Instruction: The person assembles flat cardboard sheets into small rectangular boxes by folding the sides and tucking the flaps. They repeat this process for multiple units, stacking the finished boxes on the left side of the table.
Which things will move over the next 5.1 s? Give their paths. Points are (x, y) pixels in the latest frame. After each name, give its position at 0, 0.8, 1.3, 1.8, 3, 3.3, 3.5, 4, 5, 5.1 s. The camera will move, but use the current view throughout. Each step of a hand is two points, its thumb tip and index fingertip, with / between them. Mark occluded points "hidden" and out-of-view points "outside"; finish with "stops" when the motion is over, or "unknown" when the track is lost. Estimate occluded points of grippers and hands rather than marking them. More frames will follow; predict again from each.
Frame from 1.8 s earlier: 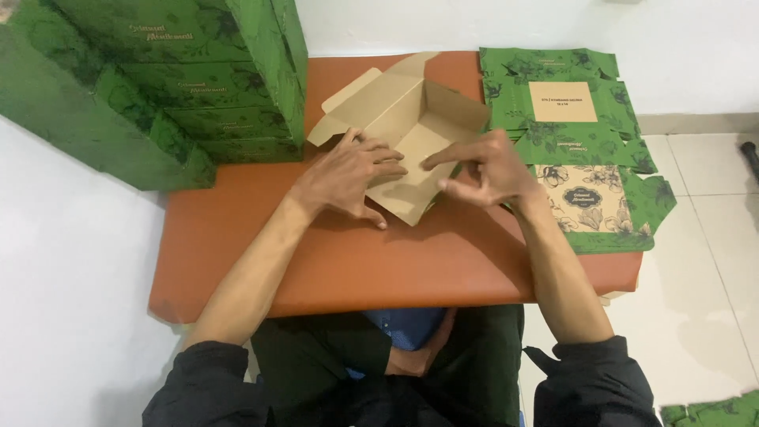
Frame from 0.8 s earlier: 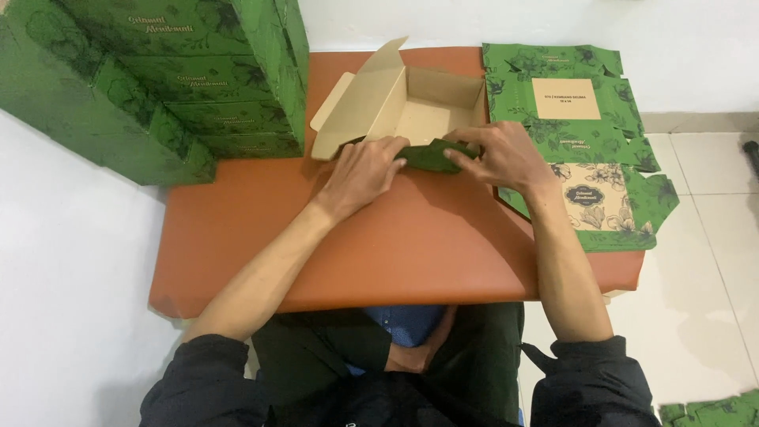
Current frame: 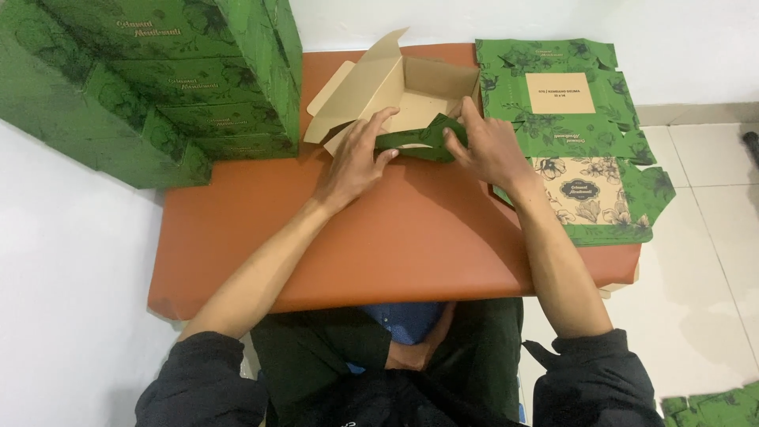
green floral cardboard box: (421, 109) (419, 100) (419, 104) (418, 103) (417, 107) (418, 108) (419, 110) (419, 111) (416, 138) (416, 138)
left hand: (393, 153)/(396, 109) (370, 149)/(399, 143) (394, 178)/(417, 128) (390, 183)/(414, 143) (396, 133)/(404, 118) (398, 135)/(399, 130) (398, 138)/(396, 132) (399, 143)/(397, 141) (371, 141)/(373, 140) (373, 140)/(377, 135)
right hand: (447, 129)/(456, 124) (447, 131)/(458, 123) (445, 127)/(459, 133) (451, 126)/(457, 125) (431, 141)/(436, 133) (428, 149)/(432, 139) (424, 154)/(426, 143) (425, 150)/(426, 143) (442, 147)/(421, 121) (445, 140)/(423, 119)

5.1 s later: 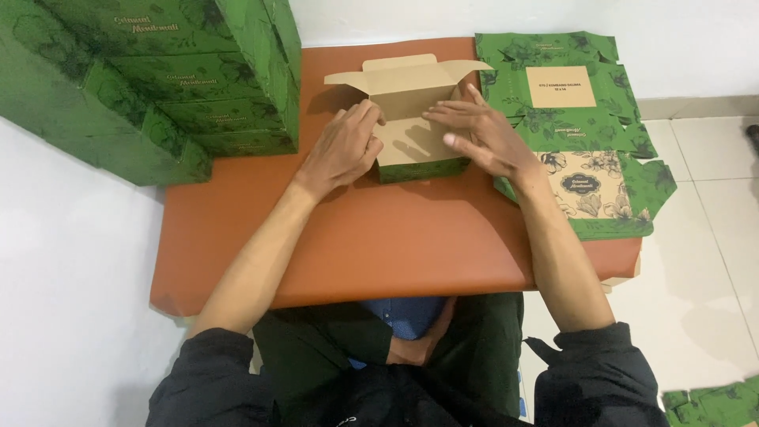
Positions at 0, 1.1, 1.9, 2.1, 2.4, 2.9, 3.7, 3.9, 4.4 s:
green floral cardboard box: (416, 133) (416, 129) (403, 127) (399, 126) (396, 117) (407, 123) stops
left hand: (373, 135)/(377, 130) (352, 97)/(342, 65) (345, 88)/(335, 80) (349, 96)/(344, 103) (344, 100)/(343, 83) (359, 115)/(360, 74) (371, 114)/(361, 79) (368, 115)/(362, 79) (363, 137)/(363, 95)
right hand: (445, 134)/(423, 114) (471, 106)/(474, 56) (481, 82)/(482, 86) (476, 89)/(481, 86) (466, 97)/(474, 95) (467, 99)/(470, 57) (458, 107)/(457, 66) (460, 116)/(448, 73) (442, 133)/(437, 92)

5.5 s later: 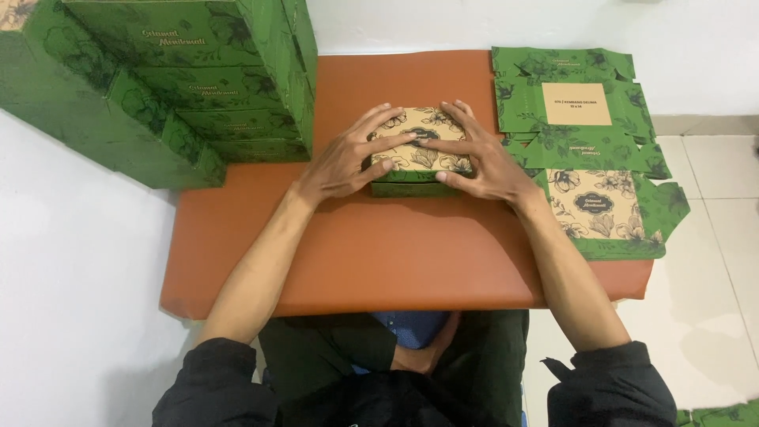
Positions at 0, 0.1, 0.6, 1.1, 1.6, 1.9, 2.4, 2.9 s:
green floral cardboard box: (419, 151) (418, 151) (417, 150) (417, 147) (312, 221) (185, 267) (157, 239) (162, 240)
left hand: (392, 168)/(414, 141) (392, 167)/(414, 141) (399, 188)/(422, 156) (410, 185)/(423, 151) (343, 258)/(334, 222) (238, 275)/(195, 259) (202, 240)/(167, 223) (235, 274)/(164, 250)
right hand: (439, 181)/(422, 146) (440, 179)/(422, 147) (435, 187)/(418, 161) (435, 180)/(419, 155) (456, 152)/(434, 141) (447, 149)/(432, 146) (444, 149)/(437, 149) (470, 123)/(460, 116)

